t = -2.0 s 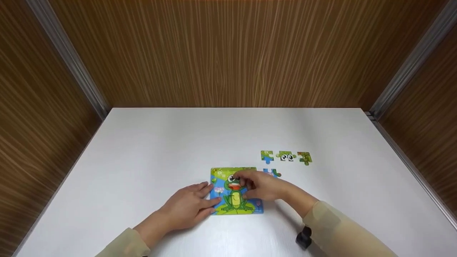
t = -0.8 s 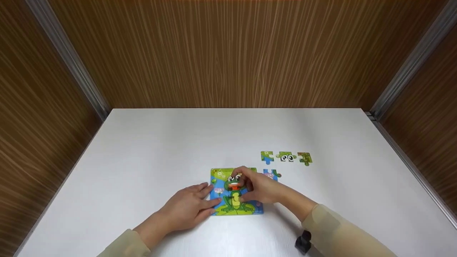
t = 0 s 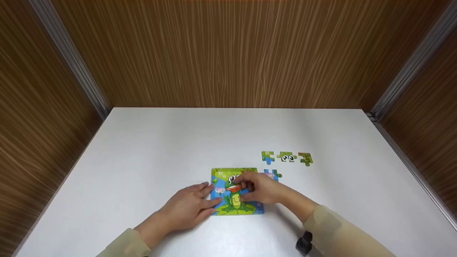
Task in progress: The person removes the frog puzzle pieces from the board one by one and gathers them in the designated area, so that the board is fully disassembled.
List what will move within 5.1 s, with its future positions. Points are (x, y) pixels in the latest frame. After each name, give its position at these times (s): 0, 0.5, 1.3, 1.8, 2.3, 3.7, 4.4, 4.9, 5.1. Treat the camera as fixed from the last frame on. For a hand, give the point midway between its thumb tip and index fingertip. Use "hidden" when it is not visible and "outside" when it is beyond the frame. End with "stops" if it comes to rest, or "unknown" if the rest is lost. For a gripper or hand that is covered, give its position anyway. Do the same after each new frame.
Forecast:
frog mouth puzzle piece: (234, 190) (234, 190) (237, 181) (264, 169) (288, 166) (293, 176) stops
right hand: (240, 190) (240, 191) (245, 180) (271, 168) (296, 165) (301, 175) (300, 175) (300, 173) (302, 171)

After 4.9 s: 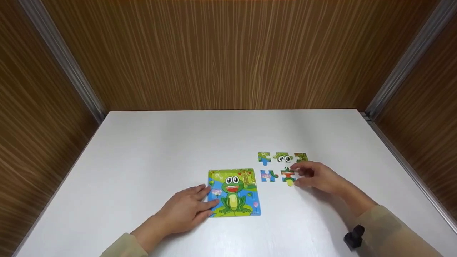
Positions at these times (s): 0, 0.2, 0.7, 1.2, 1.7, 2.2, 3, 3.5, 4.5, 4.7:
right hand: (297, 174) (298, 171) (269, 176) (249, 191) stops

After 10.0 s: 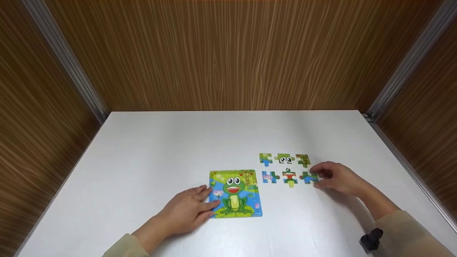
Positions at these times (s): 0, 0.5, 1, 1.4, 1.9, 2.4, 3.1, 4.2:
right hand: (315, 176) (315, 176) (315, 175) (315, 174) (316, 167) (285, 169) (231, 197) (228, 201)

